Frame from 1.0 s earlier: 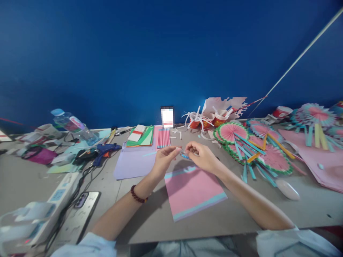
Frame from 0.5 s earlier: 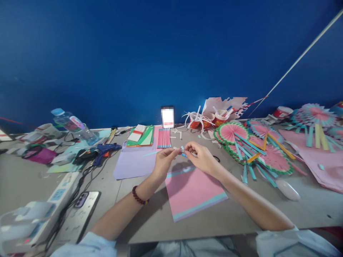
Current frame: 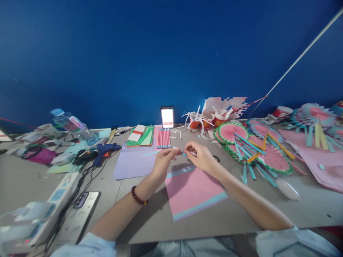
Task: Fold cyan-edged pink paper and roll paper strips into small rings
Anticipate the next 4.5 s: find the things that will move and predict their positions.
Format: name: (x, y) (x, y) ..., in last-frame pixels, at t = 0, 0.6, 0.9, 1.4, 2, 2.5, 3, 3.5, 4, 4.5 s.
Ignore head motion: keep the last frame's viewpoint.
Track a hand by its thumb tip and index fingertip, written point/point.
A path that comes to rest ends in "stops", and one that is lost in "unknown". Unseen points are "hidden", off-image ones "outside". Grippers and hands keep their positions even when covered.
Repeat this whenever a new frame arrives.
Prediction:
thin white tape roll with blue core: (185, 153) (184, 155) (184, 151) (182, 151) (182, 150) (180, 148) (181, 145) (180, 147) (179, 150) (187, 146)
small pale tape scrap: hidden hidden hidden hidden hidden hidden hidden (177, 163) (182, 174) (208, 187)
left hand: (179, 149)/(181, 152) (179, 147)/(180, 151) (181, 149)/(180, 150) (179, 149)/(178, 149) (179, 148)/(178, 149) (183, 152)/(180, 145) (182, 152)/(179, 149) (182, 158)/(186, 157) (181, 168)/(190, 166) (203, 199)/(206, 197)
right hand: (185, 151)/(186, 152) (185, 150)/(185, 149) (186, 151)/(185, 149) (186, 152)/(183, 149) (185, 151)/(184, 149) (184, 152)/(183, 148) (186, 152)/(183, 148) (184, 152)/(183, 148) (183, 156)/(183, 150) (187, 145)/(192, 143)

